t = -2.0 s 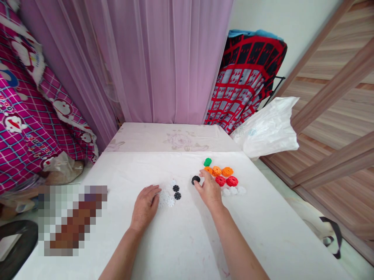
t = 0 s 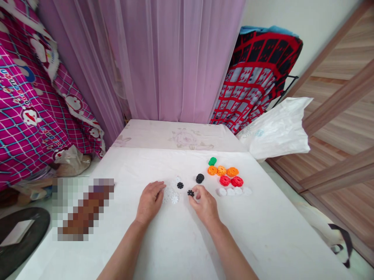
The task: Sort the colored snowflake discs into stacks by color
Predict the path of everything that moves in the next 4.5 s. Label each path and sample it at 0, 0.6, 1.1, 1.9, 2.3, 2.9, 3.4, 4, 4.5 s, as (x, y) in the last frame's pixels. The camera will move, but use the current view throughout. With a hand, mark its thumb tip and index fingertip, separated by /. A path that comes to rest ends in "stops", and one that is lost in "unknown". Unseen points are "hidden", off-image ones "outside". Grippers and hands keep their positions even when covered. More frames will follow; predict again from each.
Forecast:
black snowflake disc: (191, 193) (200, 177) (200, 177) (200, 177) hidden hidden hidden hidden hidden
black snowflake disc: (180, 185) (180, 185) (180, 185) (182, 187) (200, 177) stops
left hand: (162, 190)/(167, 187) (162, 190)/(166, 187) (162, 190)/(166, 187) (162, 190)/(166, 187) (162, 190)/(166, 187) (169, 196)/(167, 182) (188, 198)/(185, 181) (198, 204)/(201, 193) (177, 193)/(183, 190)
right hand: (193, 195)/(193, 190) (202, 178)/(203, 174) (191, 192)/(187, 193) (183, 190)/(182, 186) (200, 182)/(202, 177) (205, 182)/(205, 180) (200, 204)/(197, 205) (203, 201)/(200, 202) (209, 200)/(205, 197)

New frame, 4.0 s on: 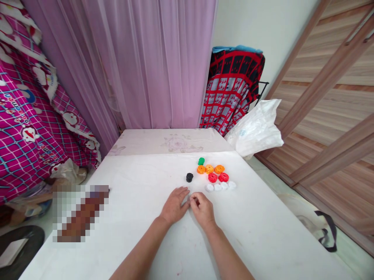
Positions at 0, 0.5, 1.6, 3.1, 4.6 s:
white snowflake disc: hidden (190, 192) (199, 191) hidden hidden
left hand: (189, 202)/(192, 192) (169, 193)/(175, 190) (167, 197)/(171, 194) (167, 198)/(172, 195) (177, 203)/(176, 191)
right hand: (193, 198)/(191, 199) (199, 197)/(195, 195) (199, 194)/(196, 192) (199, 195)/(204, 181) (183, 202)/(179, 197)

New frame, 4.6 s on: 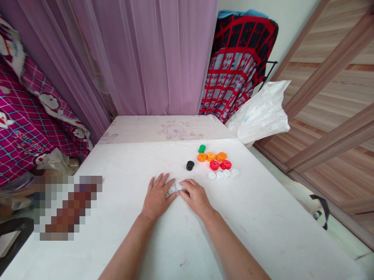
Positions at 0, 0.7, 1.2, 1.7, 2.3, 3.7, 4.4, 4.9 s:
white snowflake disc: (179, 187) (199, 178) (197, 178) hidden hidden hidden hidden hidden
white snowflake disc: hidden hidden hidden (179, 184) (179, 185) (198, 179) (199, 179) hidden
right hand: (183, 191)/(178, 186) (201, 180)/(199, 177) (199, 181)/(196, 178) (181, 189)/(181, 184) (181, 187)/(179, 181) (200, 182)/(200, 174) (183, 188)/(181, 183) (182, 188)/(180, 183)

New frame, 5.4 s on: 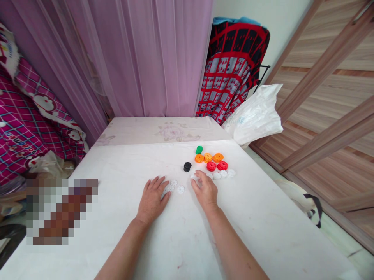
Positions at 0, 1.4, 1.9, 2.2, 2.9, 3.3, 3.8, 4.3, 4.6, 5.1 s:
white snowflake disc: (181, 190) (181, 189) (193, 180) (195, 179) (196, 180) (196, 180) hidden hidden hidden hidden
white snowflake disc: hidden hidden hidden hidden (174, 185) (174, 185) (197, 178) stops
left hand: (168, 192)/(169, 182) (168, 192)/(169, 183) (168, 192)/(169, 183) (168, 192)/(169, 183) (168, 192)/(169, 182) (168, 192)/(169, 183) (168, 192)/(169, 183) (168, 192)/(169, 183) (168, 192)/(169, 183) (159, 185)/(163, 178)
right hand: (193, 180)/(194, 174) (183, 193)/(179, 187) (195, 183)/(195, 175) (196, 182)/(197, 175) (180, 188)/(172, 180) (177, 187)/(171, 178) (196, 182)/(199, 170) (198, 183)/(199, 170) (196, 182)/(197, 170) (183, 188)/(179, 183)

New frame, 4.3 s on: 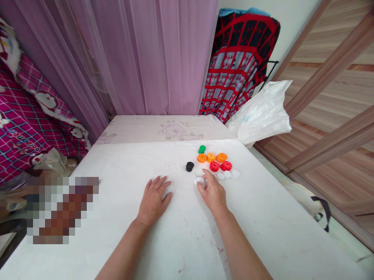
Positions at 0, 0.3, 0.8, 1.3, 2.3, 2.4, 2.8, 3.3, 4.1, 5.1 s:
white snowflake disc: hidden hidden (171, 189) (171, 188) (198, 180) (198, 180) (198, 180) (198, 180) hidden hidden
white snowflake disc: hidden hidden hidden hidden (169, 188) (169, 188) (169, 188) (166, 188) (199, 180) (198, 180)
left hand: (170, 192)/(170, 183) (169, 193)/(171, 183) (161, 185)/(164, 178) (163, 189)/(163, 179) (163, 189)/(165, 181) (163, 189)/(164, 181) (156, 186)/(162, 179) stops
right hand: (200, 183)/(202, 170) (198, 182)/(199, 170) (185, 189)/(181, 184) (174, 192)/(171, 181) (200, 181)/(203, 168) (200, 181)/(203, 168) (185, 187)/(180, 182) (168, 192)/(164, 186) (200, 181)/(203, 170) (177, 190)/(176, 177)

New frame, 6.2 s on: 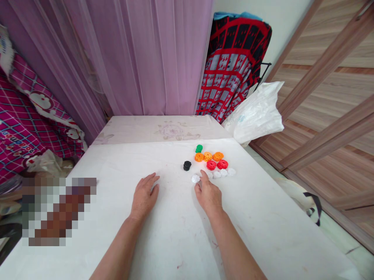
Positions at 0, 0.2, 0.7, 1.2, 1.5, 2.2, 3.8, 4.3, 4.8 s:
stack of black discs: (187, 166) (187, 166) (187, 166) (187, 166) (187, 166) (182, 165) (156, 180) hidden hidden
stack of green discs: (199, 149) (199, 149) (199, 149) (199, 149) (199, 149) hidden (171, 153) (168, 166) (175, 159)
stack of orange discs: (199, 157) (199, 157) (199, 157) (199, 157) (199, 157) (177, 155) hidden hidden hidden
left hand: (157, 184)/(160, 178) (156, 185)/(160, 178) (157, 185)/(160, 180) (157, 187)/(158, 180) (181, 191)/(173, 171) (185, 177)/(174, 161) (174, 217)/(174, 187) (160, 179)/(153, 165) (176, 172)/(173, 158)
right hand: (199, 184)/(200, 171) (199, 184)/(199, 171) (241, 170)/(238, 167) (238, 149)/(229, 150) (227, 144)/(218, 144) (180, 153)/(175, 153) (171, 153)/(172, 149) (185, 176)/(183, 168) (175, 176)/(174, 159)

